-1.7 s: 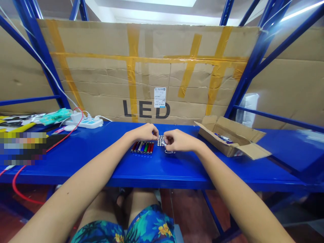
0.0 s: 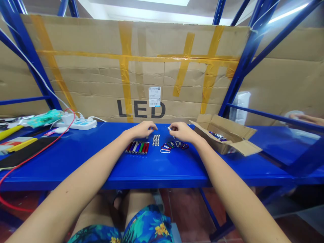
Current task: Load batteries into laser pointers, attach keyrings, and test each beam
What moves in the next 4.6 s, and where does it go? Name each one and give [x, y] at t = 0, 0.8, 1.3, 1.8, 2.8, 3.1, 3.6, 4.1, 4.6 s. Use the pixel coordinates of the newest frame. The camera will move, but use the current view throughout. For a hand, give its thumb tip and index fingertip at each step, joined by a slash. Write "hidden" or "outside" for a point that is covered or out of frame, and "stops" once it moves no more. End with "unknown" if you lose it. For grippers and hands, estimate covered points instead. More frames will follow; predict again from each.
left hand: [152, 130]/[157, 131] [155, 133]/[158, 134] [153, 133]/[154, 134] [150, 133]/[152, 133] [163, 124]/[164, 125] [165, 126]/[166, 127] [148, 131]/[153, 131] [144, 131]/[149, 133] [144, 131]/[144, 131]
right hand: [172, 132]/[169, 132] [171, 132]/[169, 132] [171, 132]/[170, 133] [172, 128]/[171, 131] [166, 129]/[165, 130] [166, 129]/[166, 131] [167, 132]/[163, 133] stops

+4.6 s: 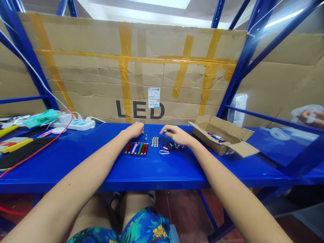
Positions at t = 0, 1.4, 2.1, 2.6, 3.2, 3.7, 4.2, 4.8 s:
left hand: [143, 132]/[143, 132] [164, 129]/[165, 131] [147, 126]/[150, 127] [145, 135]/[147, 137] [163, 127]/[164, 128] [152, 126]/[156, 127] [152, 129]/[156, 130] [165, 130]/[164, 129]
right hand: [166, 134]/[162, 135] [165, 133]/[163, 134] [169, 128]/[166, 129] [168, 130]/[164, 131] [166, 132]/[163, 134] [167, 132]/[163, 134] [165, 132]/[162, 134] [163, 131]/[163, 130]

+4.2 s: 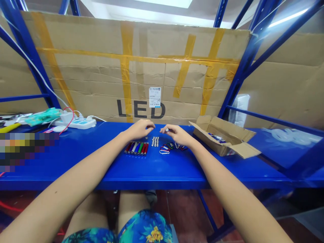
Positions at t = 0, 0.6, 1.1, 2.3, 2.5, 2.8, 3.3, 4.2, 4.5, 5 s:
silver laser pointer: [167, 130] [166, 128] [164, 128] [163, 130] [164, 130] [163, 129] [163, 131] [153, 115] [142, 118] [157, 121]
silver carabiner keyring: [164, 152] [164, 152] [164, 152] [164, 152] [164, 152] [164, 152] [164, 152] [164, 152] [162, 153] [161, 132]
left hand: [153, 129]/[156, 130] [165, 129]/[164, 129] [145, 139]/[146, 139] [162, 131]/[162, 132] [161, 131]/[163, 132] [162, 131]/[162, 132] [162, 132]/[163, 133] [147, 113]/[146, 115] [144, 111]/[143, 112] [163, 124]/[162, 123]
right hand: [166, 132]/[162, 134] [164, 131]/[163, 130] [163, 131]/[163, 130] [163, 132]/[164, 132] [166, 132]/[167, 130] [166, 131]/[166, 132] [165, 132]/[163, 135] [165, 136]/[167, 139] [166, 154]/[165, 155] [162, 132]/[164, 132]

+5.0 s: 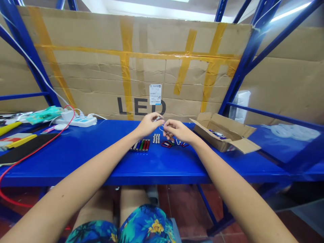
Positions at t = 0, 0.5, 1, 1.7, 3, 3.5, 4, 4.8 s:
silver laser pointer: [158, 118] [159, 122] [159, 121] [158, 124] [165, 123] stops
left hand: [165, 121]/[163, 120] [164, 125]/[163, 125] [160, 123]/[165, 119] [161, 125]/[161, 124] [142, 104]/[160, 110] [144, 104]/[160, 112] stops
right hand: [163, 128]/[166, 129] [165, 124]/[170, 126] [167, 125]/[170, 127] stops

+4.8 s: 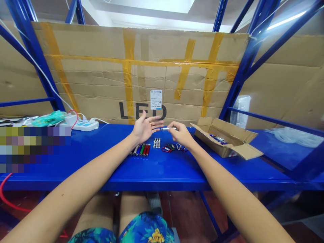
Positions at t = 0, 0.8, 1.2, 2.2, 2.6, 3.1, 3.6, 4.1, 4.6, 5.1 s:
silver laser pointer: [166, 128] [167, 128] [164, 128] [158, 134] [158, 137] [156, 136] [159, 137] stops
red laser pointer: [148, 151] [148, 151] [148, 151] [148, 151] [148, 151] [148, 151] [150, 152] [153, 151] [170, 134] [169, 136]
left hand: [145, 109]/[161, 118] [145, 110]/[161, 118] [155, 115]/[161, 121] [154, 134]/[155, 134] [154, 136]/[155, 136] [150, 138]/[151, 139] [148, 142]/[149, 143] [150, 140]/[152, 142] [154, 142]/[157, 144] [153, 138]/[161, 141]
right hand: [169, 129]/[169, 131] [167, 127]/[168, 131] [166, 127]/[167, 131] [164, 135]/[162, 135] [164, 136]/[162, 137] [163, 135]/[158, 138] [156, 148]/[148, 153] [157, 157]/[157, 155] [173, 137]/[168, 134] [172, 138]/[168, 138]

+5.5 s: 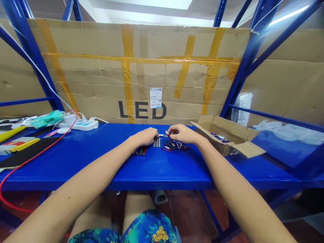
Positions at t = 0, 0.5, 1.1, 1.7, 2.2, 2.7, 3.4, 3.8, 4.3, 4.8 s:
left hand: [150, 138]/[158, 139] [146, 137]/[148, 138] [155, 128]/[154, 128] [161, 130]/[164, 131] [148, 135]/[150, 136] [149, 137]/[150, 139] [164, 132]/[166, 132] [164, 131]/[166, 132] [152, 135]/[153, 136] [151, 138]/[151, 138]

